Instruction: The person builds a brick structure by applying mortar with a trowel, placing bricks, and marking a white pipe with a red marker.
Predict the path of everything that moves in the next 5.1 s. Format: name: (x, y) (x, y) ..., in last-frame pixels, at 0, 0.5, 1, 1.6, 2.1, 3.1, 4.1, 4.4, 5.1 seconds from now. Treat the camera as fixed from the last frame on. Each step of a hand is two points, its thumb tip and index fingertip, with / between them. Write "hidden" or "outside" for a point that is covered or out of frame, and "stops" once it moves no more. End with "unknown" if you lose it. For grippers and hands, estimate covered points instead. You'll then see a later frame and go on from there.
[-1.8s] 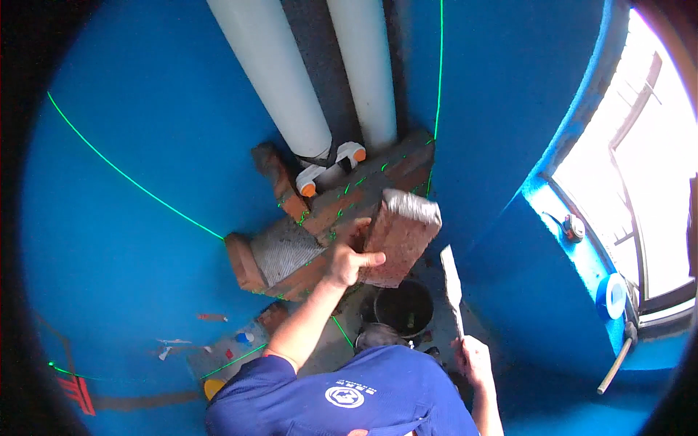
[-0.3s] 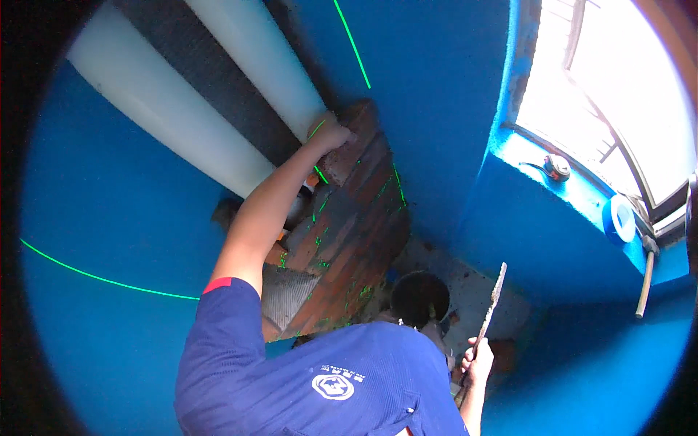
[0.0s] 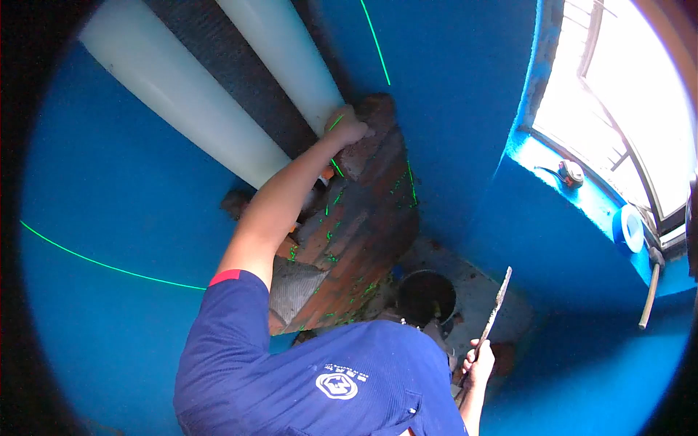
long-handled metal brick trowel: (494, 314) (479, 301) (361, 241) (366, 222) (373, 223) (374, 219) (419, 269) (436, 271) (436, 270)
left hand: (370, 133)/(349, 117) (374, 137)/(355, 120) (373, 137)/(354, 118) (376, 138)/(357, 123) (380, 141)/(362, 123) (379, 141)/(363, 120) stops
right hand: (489, 341)/(473, 345) (476, 331)/(463, 336) (375, 281)/(376, 293) (384, 254)/(388, 274) (389, 245)/(398, 268) (391, 242)/(404, 265) (427, 300)/(430, 319) (443, 303)/(446, 322) (442, 298)/(445, 318)

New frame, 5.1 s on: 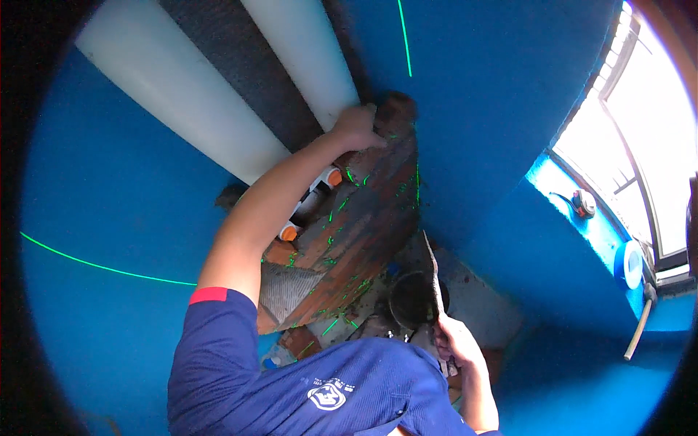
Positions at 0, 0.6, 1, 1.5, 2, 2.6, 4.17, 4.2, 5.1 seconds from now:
long-handled metal brick trowel: (437, 286) (459, 292) (479, 181) (405, 159) (407, 167) (456, 149) (424, 188) (423, 190) (376, 249)
left hand: (384, 147)/(371, 113) (314, 86)/(303, 68) (320, 133)/(304, 136) (353, 163)/(343, 141) (357, 172)/(354, 139) (373, 177)/(362, 145) (307, 373)/(306, 379) (304, 374)/(304, 379) (297, 344)/(294, 349)
right hand: (441, 315)/(443, 335) (466, 315)/(467, 335) (498, 264)/(489, 230) (463, 214)/(454, 178) (455, 208)/(450, 185) (476, 182)/(478, 204) (404, 218)/(410, 228) (402, 219)/(409, 228) (359, 275)/(361, 281)

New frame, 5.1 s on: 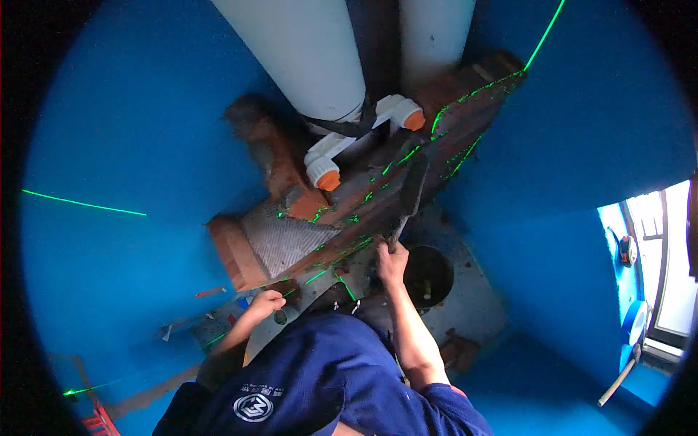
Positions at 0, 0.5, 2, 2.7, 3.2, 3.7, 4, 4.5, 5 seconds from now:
long-handled metal brick trowel: (406, 215) (390, 227) (464, 385) (464, 391) (404, 414) (438, 322) (427, 303) (305, 277) (287, 231)
left hand: (285, 300)/(280, 306) (288, 299)/(286, 300) (313, 366)/(318, 354) (287, 379)/(288, 375) (278, 338)/(279, 340) (273, 350)/(272, 349) (303, 377)/(302, 383) (326, 380)/(326, 380) (326, 400)/(325, 398)
right hand: (378, 240)/(378, 247) (384, 257)/(391, 262) (455, 383)/(455, 391) (454, 396)/(451, 403) (400, 413)/(396, 413) (432, 330)/(429, 334) (420, 313)/(421, 320) (345, 307)/(349, 315) (303, 253)/(309, 264)

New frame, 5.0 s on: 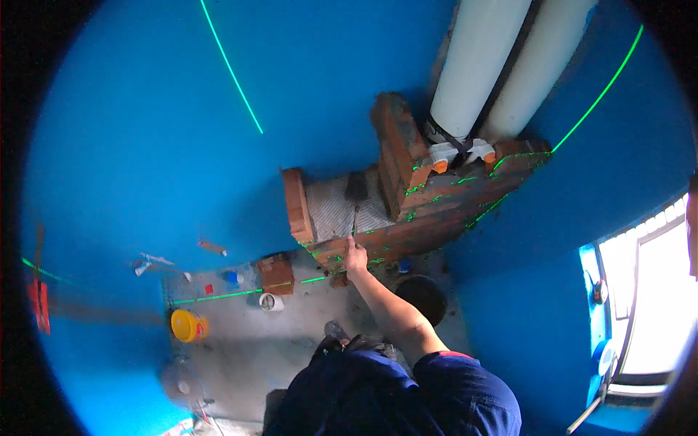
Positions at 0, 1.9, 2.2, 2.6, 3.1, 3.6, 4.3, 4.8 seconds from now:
left hand: (288, 392)/(287, 390) (344, 393)/(343, 391) (345, 404)/(344, 402) (354, 416)/(353, 414) (373, 426)/(371, 422) (396, 424)/(396, 416) (367, 434)/(374, 427) (329, 410)/(334, 401)
right hand: (353, 233)/(351, 246) (457, 358)/(461, 357) (442, 333)/(441, 334) (436, 345)/(439, 345) (466, 362)/(463, 357) (424, 311)/(422, 306) (301, 306)/(302, 298) (283, 284)/(285, 277)

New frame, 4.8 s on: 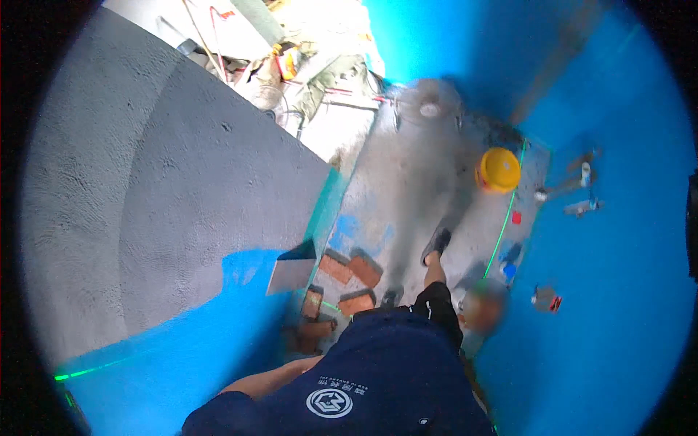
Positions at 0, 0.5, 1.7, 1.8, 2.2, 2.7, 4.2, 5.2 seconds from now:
plain red brick: (335, 267) (335, 267) (335, 267) (335, 267) (335, 267) (335, 267) (343, 343) outside
left hand: (333, 375)/(338, 372) (407, 368)/(409, 364) (443, 352)/(435, 353) (451, 343)/(445, 344) (430, 324)/(442, 317) (389, 286)/(389, 292) (365, 348)/(365, 343) outside
right hand: (461, 377)/(466, 372) (534, 286)/(530, 286) (369, 217)/(372, 216) (358, 205)/(361, 205) (332, 217)/(336, 214) (344, 249)/(348, 243) (328, 358)/(343, 353) outside

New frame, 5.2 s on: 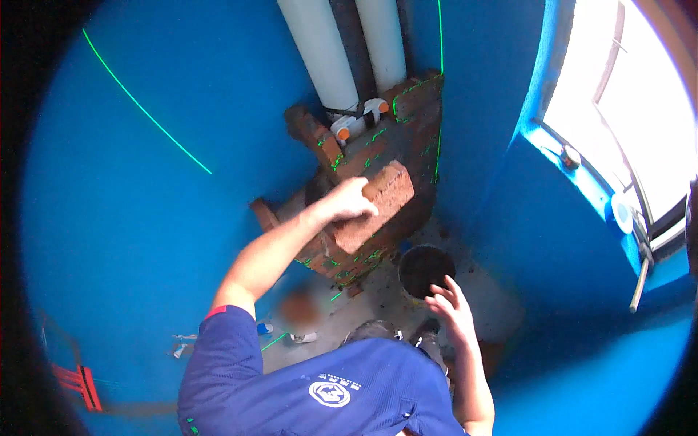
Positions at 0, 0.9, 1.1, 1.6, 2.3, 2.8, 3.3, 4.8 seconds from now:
plain red brick: (373, 207) (372, 143) (366, 144) (364, 141) (364, 139) (361, 140) (363, 148) (449, 226)
white-barrelled marker: hidden hidden hidden hidden (640, 226) hidden hidden (448, 203)
left hand: (375, 215)/(366, 197) (372, 140)/(374, 132) (371, 140)/(372, 133) (363, 141)/(360, 133) (359, 137)/(366, 126) (361, 143)/(356, 132) (358, 156)/(356, 139) (430, 243)/(444, 222)
right hand: (436, 299)/(445, 280) (488, 278)/(484, 276) (505, 275)/(500, 270) (529, 259)/(523, 261) (636, 242)/(635, 241) (636, 254)/(637, 250) unknown

